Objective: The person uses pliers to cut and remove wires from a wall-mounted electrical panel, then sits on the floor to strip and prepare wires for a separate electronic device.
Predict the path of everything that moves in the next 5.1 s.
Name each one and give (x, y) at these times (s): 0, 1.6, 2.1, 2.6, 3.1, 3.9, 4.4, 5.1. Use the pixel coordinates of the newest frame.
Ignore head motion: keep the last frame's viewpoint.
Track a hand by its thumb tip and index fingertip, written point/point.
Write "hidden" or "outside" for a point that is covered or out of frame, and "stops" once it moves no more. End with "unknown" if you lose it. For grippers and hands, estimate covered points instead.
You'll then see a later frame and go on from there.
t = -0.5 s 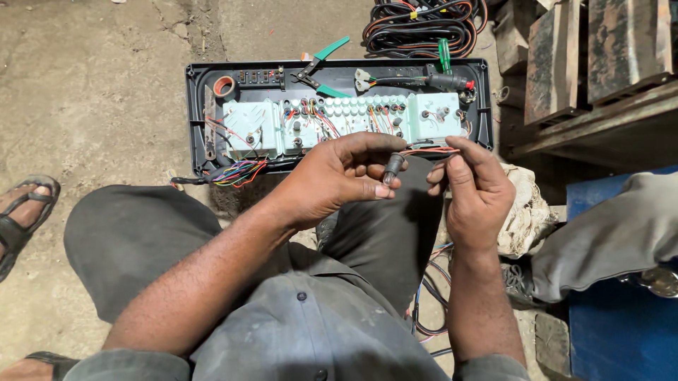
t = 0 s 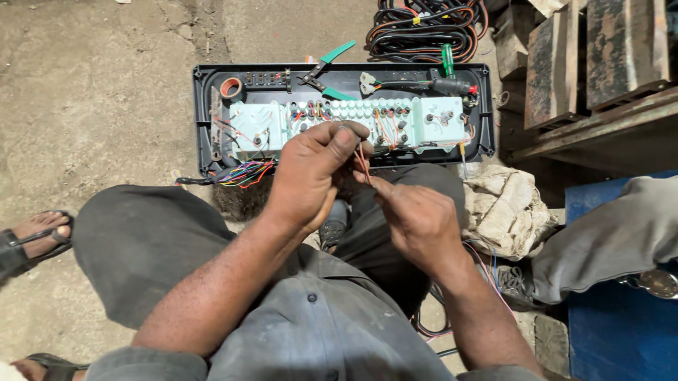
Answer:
small bulb holder with red and black wires: (358, 155) (289, 179) (267, 175) (298, 181) (309, 202) (300, 214) (291, 213) (294, 205)
red-handled pliers: hidden (416, 307) (377, 288) (427, 313) (347, 214) (328, 227) (319, 223) (336, 201)
left hand: (346, 136)/(363, 136) (292, 193)/(297, 181) (260, 176)/(263, 174) (300, 186)/(307, 183) (304, 211)/(302, 198) (299, 219)/(294, 216) (289, 215)/(288, 225) (289, 203)/(295, 201)
right hand: (385, 195)/(373, 174) (485, 219)/(483, 215) (376, 295)/(389, 294) (428, 300)/(428, 291) (349, 266)/(326, 240) (330, 247)/(321, 224) (327, 262)/(311, 257) (335, 239)/(319, 221)

